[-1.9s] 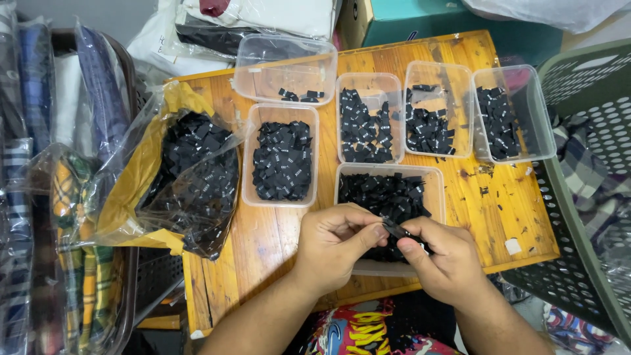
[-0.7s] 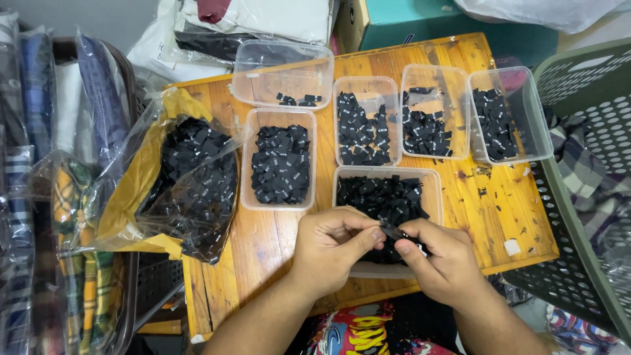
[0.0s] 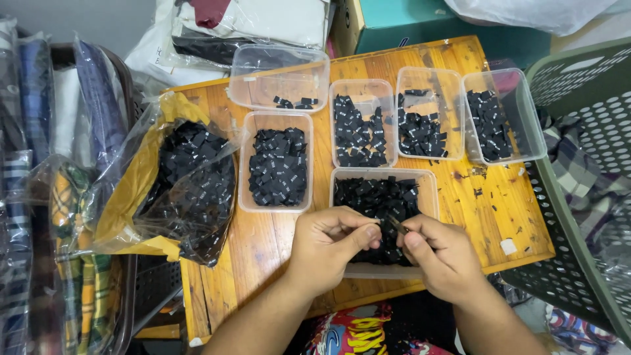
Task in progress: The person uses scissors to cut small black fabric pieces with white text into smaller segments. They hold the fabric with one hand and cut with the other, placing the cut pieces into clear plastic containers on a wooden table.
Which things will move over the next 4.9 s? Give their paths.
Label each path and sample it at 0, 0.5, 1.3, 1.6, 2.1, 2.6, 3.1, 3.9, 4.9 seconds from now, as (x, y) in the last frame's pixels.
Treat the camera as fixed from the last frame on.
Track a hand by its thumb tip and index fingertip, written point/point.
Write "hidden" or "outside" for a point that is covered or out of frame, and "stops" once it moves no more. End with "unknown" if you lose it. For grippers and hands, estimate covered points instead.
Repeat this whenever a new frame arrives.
small black thread snips: (399, 228) (421, 224) (404, 217) (410, 217) (408, 219) (408, 223) (400, 236) (407, 246) (407, 246)
small black fabric label: (378, 224) (376, 217) (374, 222) (379, 224) (378, 224) (373, 220) (379, 235) (380, 245) (378, 244)
left hand: (376, 229)/(378, 229) (374, 223)/(375, 219) (353, 218)/(364, 201) (369, 225)/(374, 210) (379, 230)/(376, 226) (372, 224)/(367, 224) (379, 239)/(380, 237) (379, 247)/(382, 245) (380, 245)/(383, 245)
right hand: (409, 234)/(402, 248) (401, 231)/(396, 222) (376, 230)/(380, 231) (384, 232)/(387, 232) (378, 234)/(386, 239) (376, 231)/(381, 233) (407, 240)/(395, 232) (404, 256)/(397, 240) (402, 255)/(395, 240)

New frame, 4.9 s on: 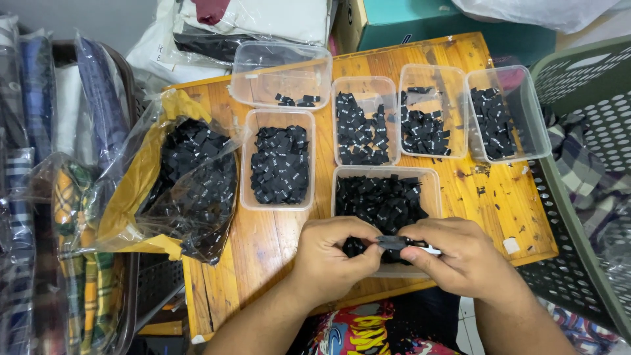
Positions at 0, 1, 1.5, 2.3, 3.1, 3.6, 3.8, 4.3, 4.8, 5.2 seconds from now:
small black thread snips: (408, 245) (413, 229) (407, 239) (421, 222) (417, 221) (406, 228) (381, 237) (376, 236) stops
small black fabric label: (379, 243) (383, 224) (383, 237) (386, 226) (378, 224) (362, 218) (364, 218) (364, 223) stops
left hand: (380, 244)/(383, 244) (380, 229)/(380, 225) (385, 240)/(390, 238) (382, 236)/(380, 217) (372, 227)/(372, 215) (360, 224)/(357, 216) (360, 222)/(358, 216) (362, 226)/(360, 222) stops
right hand: (403, 254)/(396, 238) (389, 232)/(388, 227) (392, 247)/(389, 242) (394, 228)/(397, 229) (385, 232)/(387, 225) (418, 226)/(394, 242) (389, 239)/(374, 255) (386, 241)/(368, 249) stops

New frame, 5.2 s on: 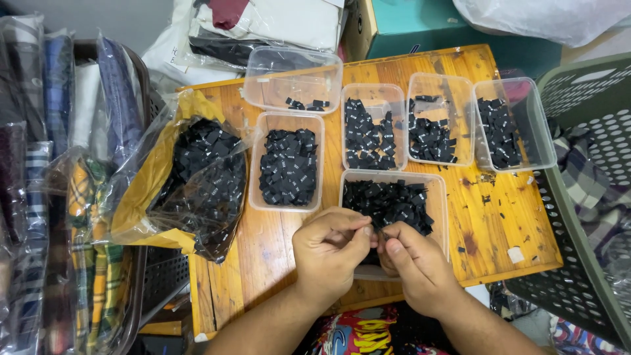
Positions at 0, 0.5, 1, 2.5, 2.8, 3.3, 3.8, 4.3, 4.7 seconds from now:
small black thread snips: (382, 239) (382, 239) (382, 240) (383, 239) (382, 239) (384, 239) (384, 240) (385, 240) (419, 225)
left hand: (370, 228)/(369, 226) (371, 229)/(370, 225) (369, 229)/(368, 225) (370, 228)/(370, 222) (370, 228)/(368, 224) (371, 229)/(372, 225) (372, 230)/(372, 226) (373, 232)/(372, 228) (379, 228)/(372, 212)
right hand: (392, 243)/(379, 253) (392, 243)/(380, 255) (391, 244)/(384, 259) (392, 243)/(385, 259) (390, 242)/(387, 260) (393, 241)/(389, 261) (393, 242)/(390, 260) (394, 241)/(391, 261) (408, 235)/(396, 227)

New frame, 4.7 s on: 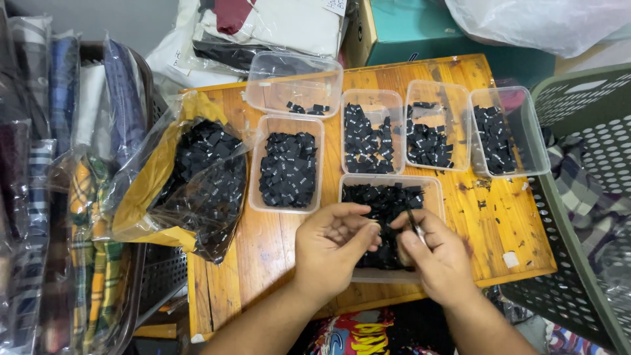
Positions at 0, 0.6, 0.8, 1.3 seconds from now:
small black thread snips: (416, 227) (426, 222) (426, 219) (440, 201)
small black fabric label: (380, 225) (392, 231) (389, 230) (381, 228)
left hand: (378, 229)/(371, 213) (386, 232)/(385, 216) (380, 229)/(383, 214) (383, 232)/(378, 214)
right hand: (405, 236)/(394, 229) (401, 228)/(401, 230) (401, 226)/(401, 230) (429, 214)/(411, 208)

